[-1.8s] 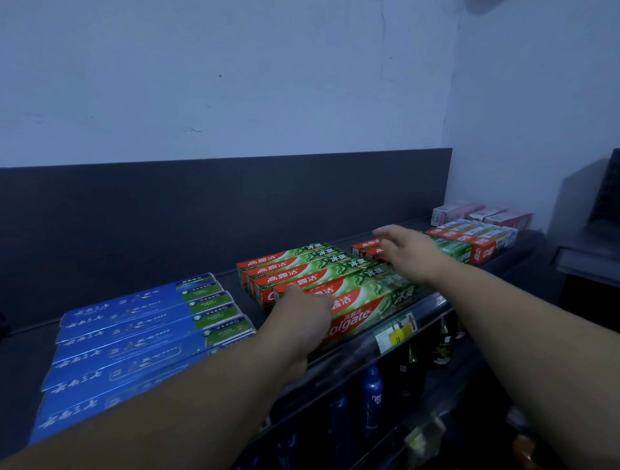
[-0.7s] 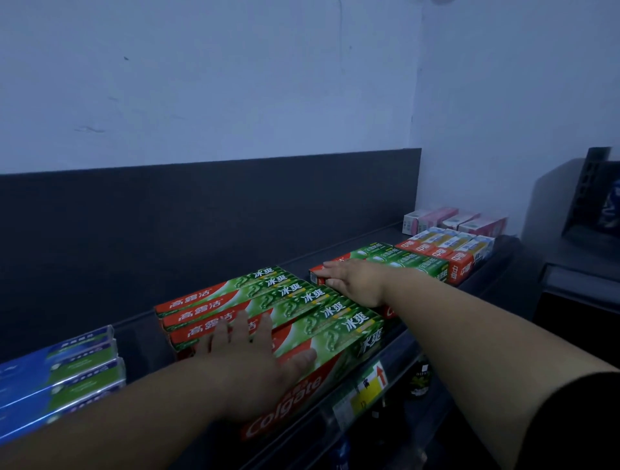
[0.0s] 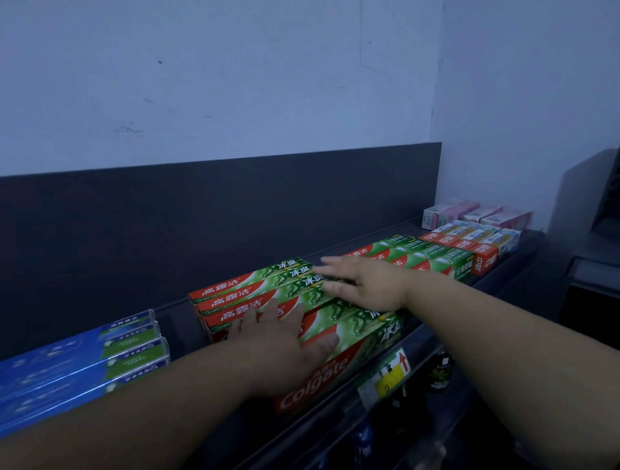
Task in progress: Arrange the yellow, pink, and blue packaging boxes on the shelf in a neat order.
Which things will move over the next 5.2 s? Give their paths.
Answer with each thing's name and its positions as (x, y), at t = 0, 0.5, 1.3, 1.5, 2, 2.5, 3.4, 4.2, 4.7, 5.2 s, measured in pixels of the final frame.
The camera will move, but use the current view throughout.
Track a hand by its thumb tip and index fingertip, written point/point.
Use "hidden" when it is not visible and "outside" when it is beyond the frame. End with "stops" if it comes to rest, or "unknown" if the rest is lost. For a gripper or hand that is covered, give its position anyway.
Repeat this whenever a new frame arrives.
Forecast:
left hand: (335, 336)/(300, 297) (296, 338)/(260, 293) (302, 328)/(246, 315) (299, 330)/(239, 317) (299, 337)/(236, 319) (17, 386)/outside outside unknown
right hand: (325, 286)/(312, 267) (326, 295)/(330, 268) (321, 294)/(344, 268) (313, 299)/(340, 274) (311, 304)/(337, 276) (137, 381)/(163, 337) outside/(37, 413) unknown

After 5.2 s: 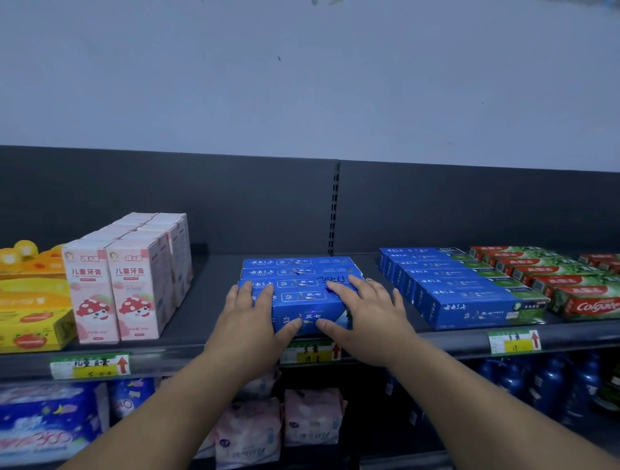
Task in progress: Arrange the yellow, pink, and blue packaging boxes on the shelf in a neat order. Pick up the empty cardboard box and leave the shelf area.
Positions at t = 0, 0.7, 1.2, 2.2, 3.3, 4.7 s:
left hand: (300, 311)/(267, 274) (221, 302)/(194, 250) (171, 282)/(144, 224) outside outside outside
right hand: (316, 319)/(328, 279) (246, 306)/(263, 268) (229, 309)/(245, 276) outside outside unknown

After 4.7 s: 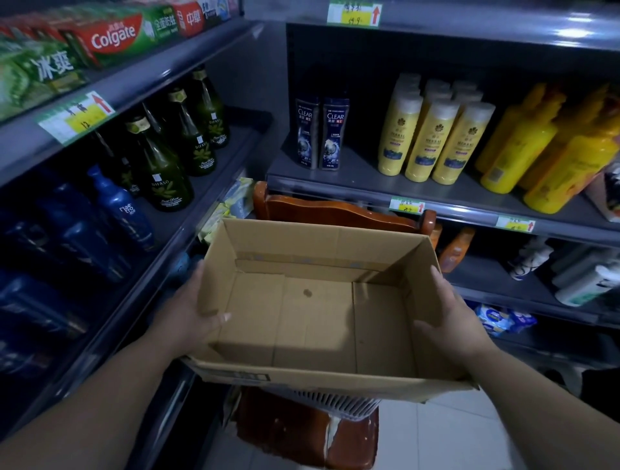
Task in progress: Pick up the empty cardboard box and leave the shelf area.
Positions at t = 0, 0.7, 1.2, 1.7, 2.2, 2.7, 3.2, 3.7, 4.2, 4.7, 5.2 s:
empty brown cardboard box: (318, 310) (327, 303) (429, 272) outside hidden hidden hidden hidden hidden hidden hidden
left hand: (231, 316)/(198, 256) (227, 311)/(212, 260) (303, 251)/(286, 175) outside unknown
right hand: (416, 326)/(433, 265) (457, 318)/(452, 261) (598, 346)/outside unknown

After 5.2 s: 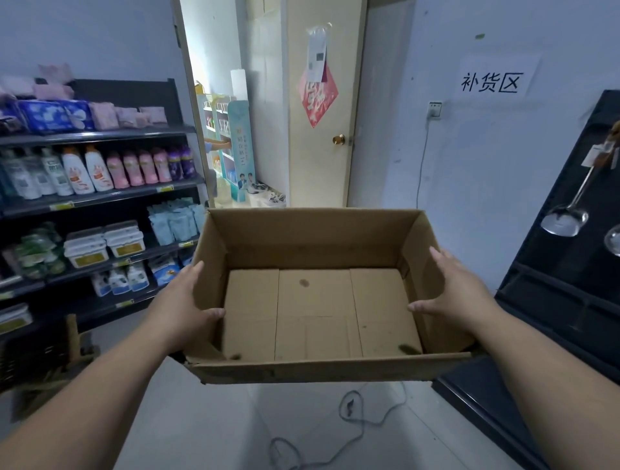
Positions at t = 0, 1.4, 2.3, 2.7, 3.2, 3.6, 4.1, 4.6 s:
empty brown cardboard box: (317, 297) (332, 188) (370, 172) (388, 185) (392, 211) (396, 220) stops
left hand: (226, 311)/(199, 254) (293, 188)/(282, 167) (341, 169)/(338, 154) (362, 181)/(361, 170) (370, 206)/(371, 196) (375, 215)/(377, 205) stops
right hand: (407, 306)/(431, 242) (370, 196)/(389, 170) (398, 183)/(419, 167) (411, 196)/(432, 183) (411, 223)/(432, 215) (412, 234)/(434, 227) (414, 235)/(435, 227) (416, 230)/(430, 224)

